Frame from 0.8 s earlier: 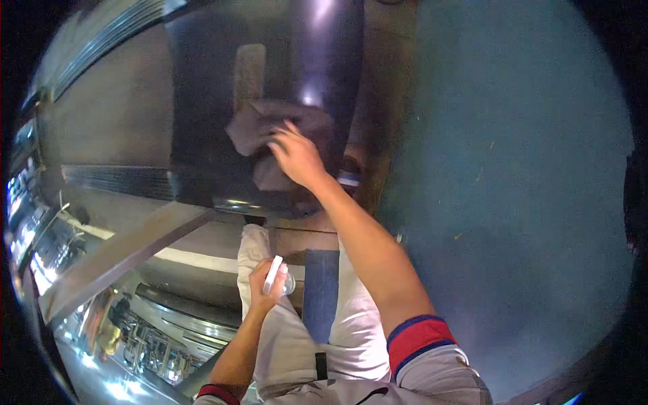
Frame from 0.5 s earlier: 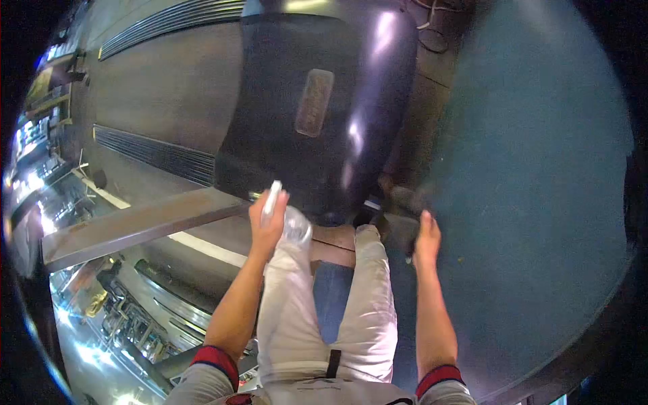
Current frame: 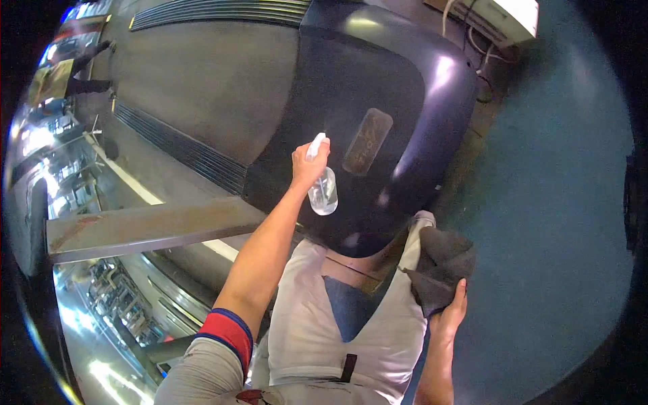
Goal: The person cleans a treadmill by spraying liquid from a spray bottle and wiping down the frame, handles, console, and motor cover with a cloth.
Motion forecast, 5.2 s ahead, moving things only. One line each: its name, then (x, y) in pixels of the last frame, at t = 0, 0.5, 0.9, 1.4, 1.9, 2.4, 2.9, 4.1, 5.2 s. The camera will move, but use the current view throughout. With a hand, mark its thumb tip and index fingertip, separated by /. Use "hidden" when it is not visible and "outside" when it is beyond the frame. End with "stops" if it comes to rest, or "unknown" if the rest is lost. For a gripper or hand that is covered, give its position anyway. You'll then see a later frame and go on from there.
clear spray bottle with white trigger: (322, 180) (346, 91) (405, 148) (272, 178) (238, 181) (211, 107) (209, 110) (208, 114) (207, 107)
dark gray cloth: (440, 268) (494, 216) (501, 176) (366, 37) (325, 96) (331, 125) (292, 21) (348, 106) (397, 101)
left hand: (324, 135)/(321, 149) (357, 48)/(355, 62) (420, 136)/(410, 135) (303, 171)/(295, 163) (244, 166)/(238, 163) (204, 97)/(202, 98) (203, 101)/(204, 101) (199, 105)/(202, 103) (161, 61)/(158, 57)
right hand: (466, 278)/(458, 268) (522, 233)/(507, 228) (515, 196)/(508, 195) (340, 48)/(346, 28) (318, 123)/(313, 100) (318, 154)/(319, 125) (286, 35)/(282, 17) (324, 131)/(330, 100) (384, 104)/(405, 82)

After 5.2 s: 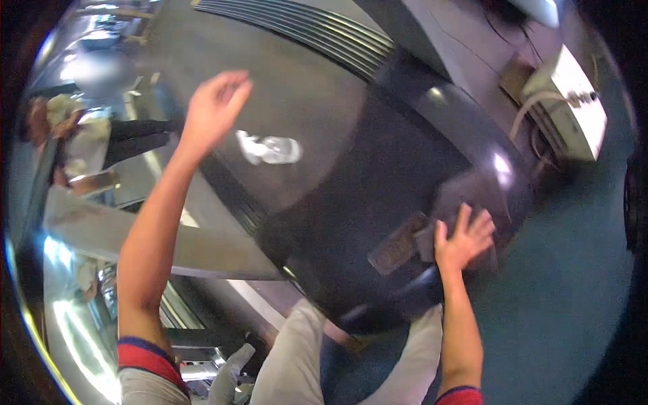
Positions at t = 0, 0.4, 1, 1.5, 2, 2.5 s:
clear spray bottle with white trigger: (271, 150) (271, 150) (273, 150) (272, 282) (262, 337) (241, 327)
dark gray cloth: (466, 218) (415, 108) (402, 223) (498, 213) (343, 297) (376, 287)
left hand: (245, 90)/(240, 79) (286, 260)/(283, 250) (274, 142)/(264, 140) (257, 284)/(247, 262) (253, 330)/(257, 310) (240, 319)/(238, 305)
right hand: (454, 217)/(480, 202) (393, 117)/(399, 92) (377, 245)/(391, 225) (481, 206)/(504, 195) (329, 295)/(335, 290) (384, 281)/(390, 278)

